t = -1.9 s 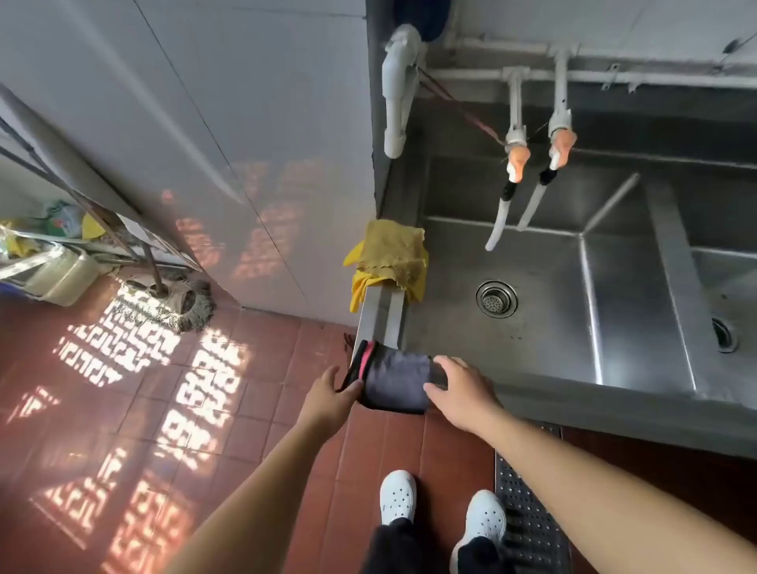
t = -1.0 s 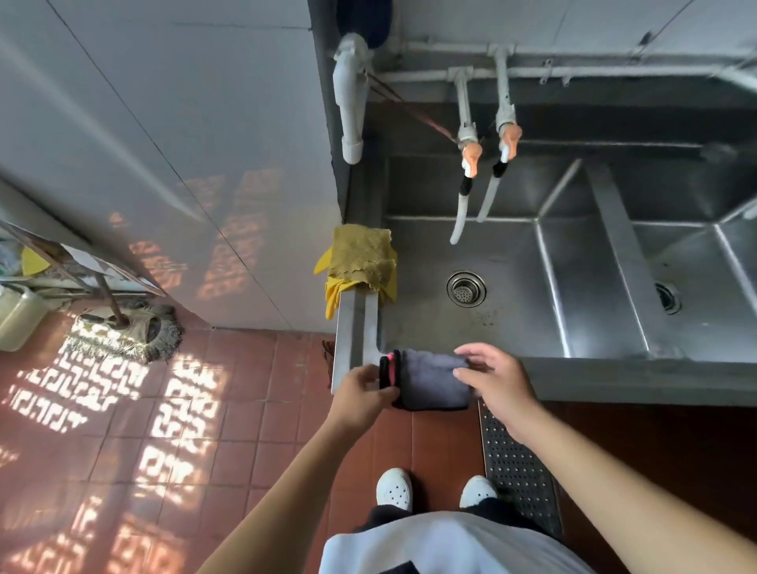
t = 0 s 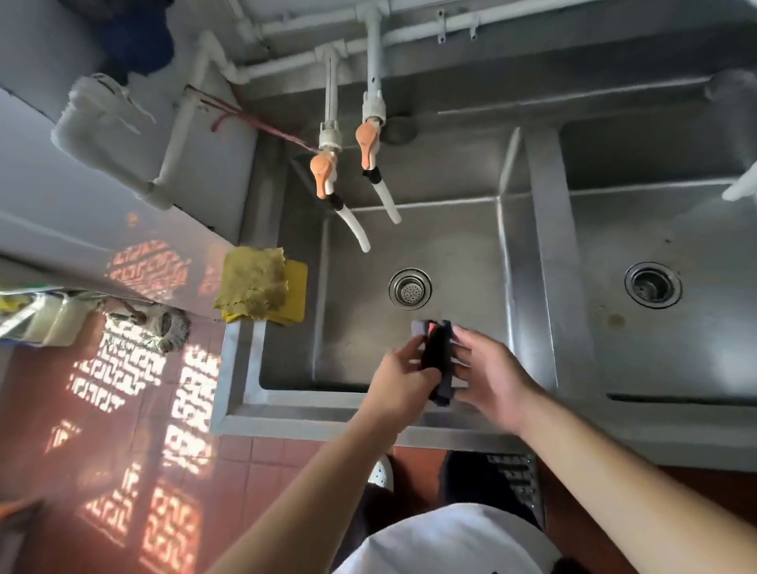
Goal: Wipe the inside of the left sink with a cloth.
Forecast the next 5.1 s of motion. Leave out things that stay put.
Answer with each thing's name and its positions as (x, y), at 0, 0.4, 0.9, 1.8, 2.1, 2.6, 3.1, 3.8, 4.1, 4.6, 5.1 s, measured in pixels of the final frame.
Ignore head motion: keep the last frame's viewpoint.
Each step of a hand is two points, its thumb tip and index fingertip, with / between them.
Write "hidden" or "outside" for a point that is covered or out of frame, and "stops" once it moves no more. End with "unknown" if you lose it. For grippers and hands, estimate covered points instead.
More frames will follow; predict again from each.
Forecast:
gray and pink cloth with black trim: (436, 359) (435, 356) (405, 304) (344, 212) (350, 219) (351, 244) (344, 315) (335, 372) (334, 374) (346, 381) (358, 250)
left hand: (429, 378)/(444, 349) (408, 358)/(413, 341) (412, 332)/(409, 292) (336, 214)/(338, 207) (359, 230)/(351, 208) (369, 264)/(357, 239) (369, 334)/(355, 307) (358, 388)/(347, 380) (360, 373)/(349, 391) (342, 386)/(346, 386) (353, 251)/(358, 245)
right hand: (448, 333)/(427, 339) (441, 336)/(433, 328) (407, 293)/(406, 292) (450, 311)/(470, 283) (434, 316)/(463, 285) (428, 313)/(461, 284) (447, 324)/(460, 289) (443, 343)/(457, 305) stops

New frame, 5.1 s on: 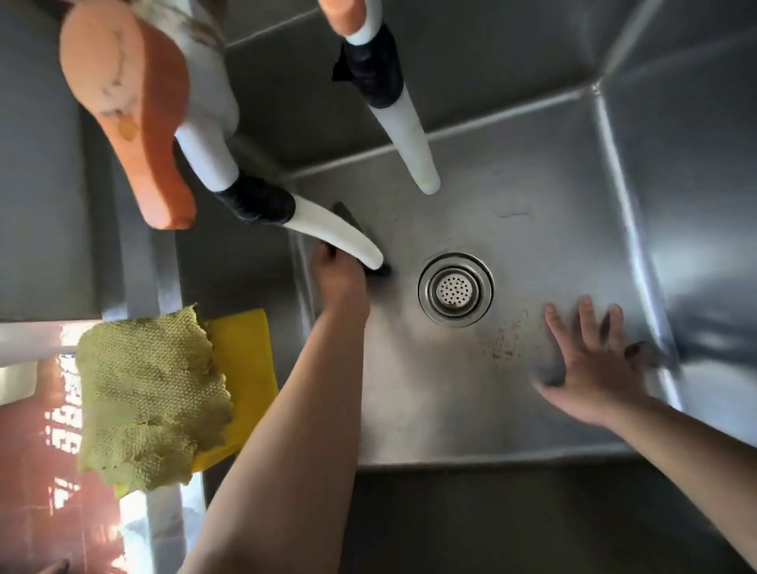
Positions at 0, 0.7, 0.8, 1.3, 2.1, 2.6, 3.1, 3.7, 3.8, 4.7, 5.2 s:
gray and pink cloth with black trim: (352, 240) (381, 219) (382, 241) (374, 373) (432, 301) (453, 277) (509, 337) (538, 329) (559, 341) (508, 208) (495, 198)
left hand: (345, 245)/(351, 231) (393, 240)/(392, 209) (388, 272)/(386, 238) (386, 389)/(359, 365) (443, 327)/(422, 302) (460, 287)/(436, 266) (482, 364)/(492, 320) (574, 383)/(568, 330) (568, 390)/(577, 357) (391, 372)/(354, 352) (388, 373)/(356, 352)
right hand: (528, 384)/(549, 307) (532, 381)/(550, 301) (528, 378)/(548, 300) (540, 388)/(548, 302) (538, 385)/(548, 301) (535, 380)/(550, 300) (542, 303)/(501, 315) (525, 319)/(513, 327) (541, 330)/(531, 325) (521, 228)/(498, 206) (509, 208)/(489, 205)

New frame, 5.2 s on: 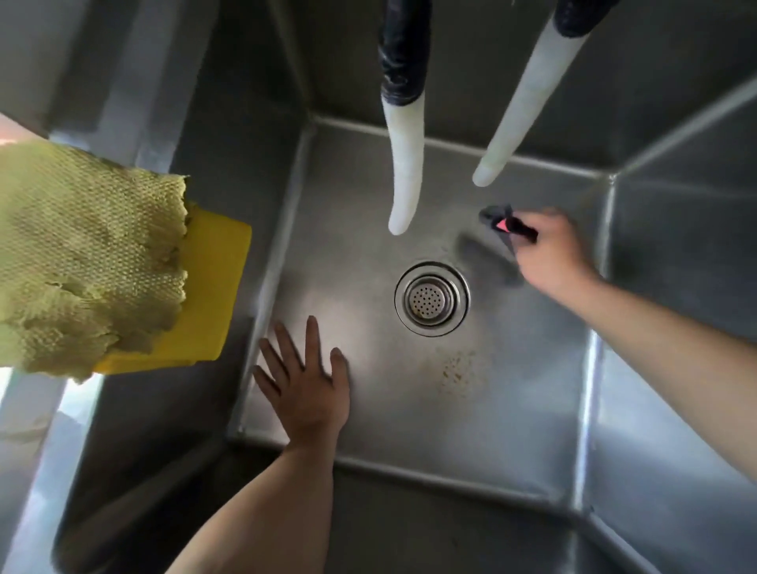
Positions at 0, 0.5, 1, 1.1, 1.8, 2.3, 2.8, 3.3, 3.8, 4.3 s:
gray and pink cloth with black trim: (506, 227) (426, 177) (426, 315) (431, 319) (381, 316) (552, 282) (421, 364) (555, 334) (446, 307) (514, 177)
right hand: (515, 242)/(497, 232) (442, 185)/(435, 170) (434, 322)/(414, 309) (431, 315)/(418, 296) (404, 336)/(371, 334) (558, 303)/(555, 277) (444, 343)/(455, 334) (547, 324)/(550, 315) (450, 284)/(459, 273) (527, 184)/(517, 164)

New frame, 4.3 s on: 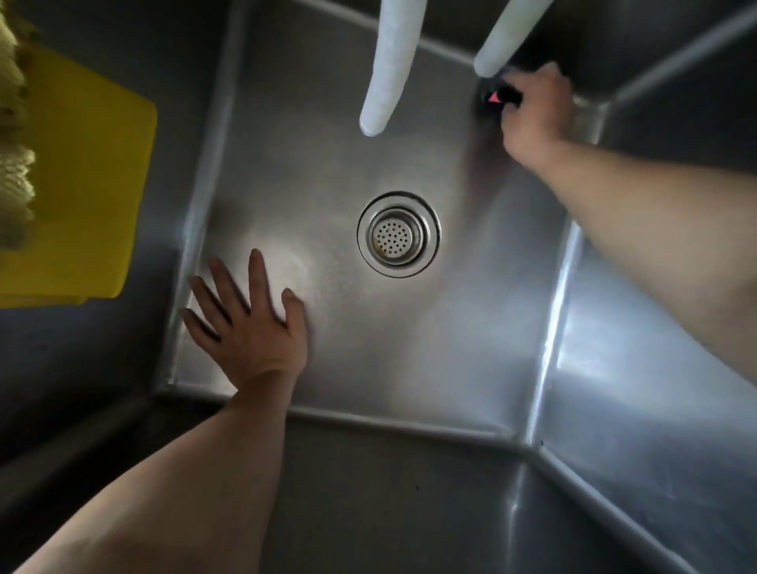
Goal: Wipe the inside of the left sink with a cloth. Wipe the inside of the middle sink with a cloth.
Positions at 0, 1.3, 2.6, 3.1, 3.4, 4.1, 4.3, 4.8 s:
gray and pink cloth with black trim: (502, 96) (522, 568) outside outside outside (659, 220) (626, 314) (642, 431)
left hand: (285, 299)/(249, 257) (283, 297)/(251, 263) outside/(746, 427) outside outside outside outside outside
right hand: (515, 106)/(505, 80) (503, 568)/outside outside outside outside (638, 247)/(622, 216) (620, 351)/(598, 324) (655, 449)/(628, 445)

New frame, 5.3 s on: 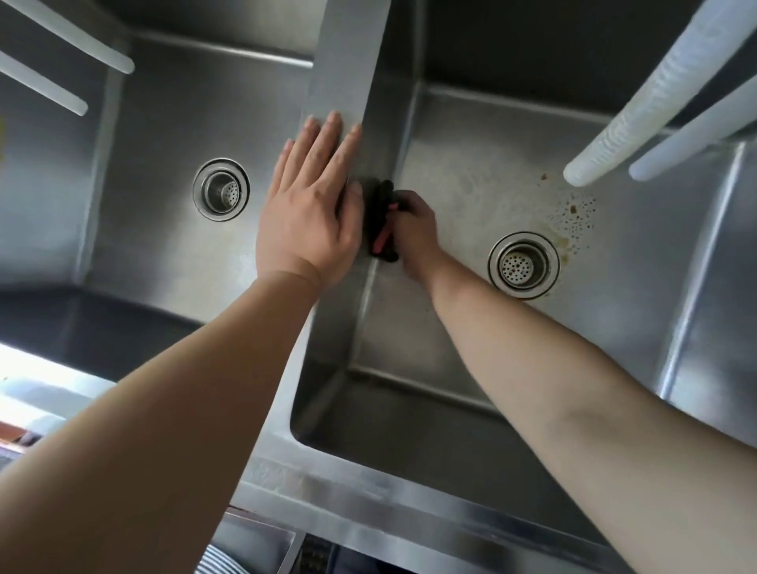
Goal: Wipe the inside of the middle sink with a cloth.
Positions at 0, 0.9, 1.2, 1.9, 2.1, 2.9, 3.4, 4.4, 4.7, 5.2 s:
gray and pink cloth with black trim: (382, 221) (357, 373) (480, 207) (442, 292) (445, 349) (518, 297) (539, 401) (595, 354) (576, 382) (569, 328)
left hand: (349, 184)/(351, 126) (349, 190)/(353, 124) (352, 188)/(351, 126) (349, 193)/(347, 121) (348, 192)/(348, 121) (351, 192)/(349, 120) (354, 194)/(348, 117) (363, 208)/(351, 132) (524, 414)/(546, 345) (565, 325)/(562, 302)
right hand: (394, 228)/(383, 207) (371, 384)/(346, 366) (477, 189)/(470, 185) (442, 330)/(429, 314) (458, 400)/(446, 387) (517, 318)/(508, 312) (559, 375)/(565, 377) (631, 380)/(629, 352) (601, 376)/(591, 365) (741, 294)/(720, 266)

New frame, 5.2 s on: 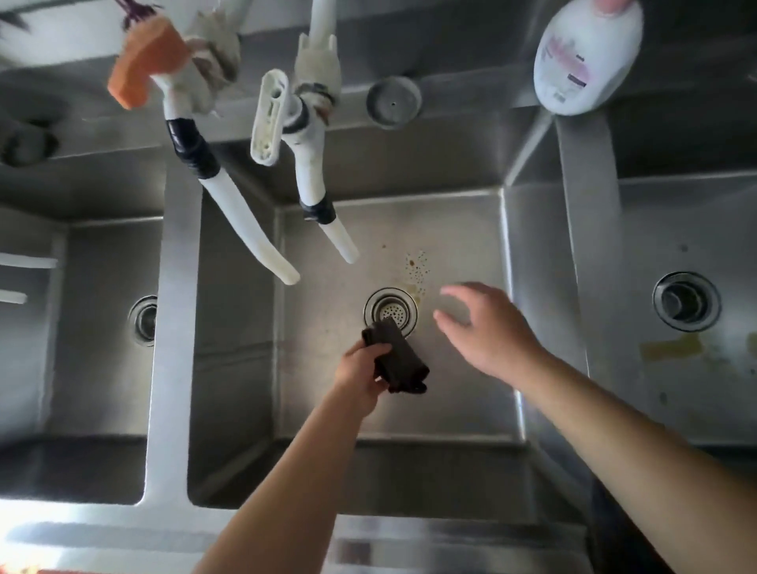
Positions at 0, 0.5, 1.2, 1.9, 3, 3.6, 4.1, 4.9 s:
gray and pink cloth with black trim: (396, 356) (372, 224) (428, 339) (351, 246) (362, 339) (345, 266) (333, 213) (328, 374)
left hand: (390, 354)/(388, 338) (371, 229)/(374, 225) (424, 354)/(440, 336) (356, 256)/(349, 236) (362, 337)/(366, 324) (334, 218)/(323, 193) (357, 239)/(339, 209) (327, 407)/(341, 368)
right hand: (435, 311)/(437, 293) (533, 262)/(543, 230) (530, 265)/(541, 227) (526, 266)/(537, 230) (408, 357)/(424, 339) (428, 352)/(450, 319) (425, 353)/(451, 319) (436, 364)/(447, 341)

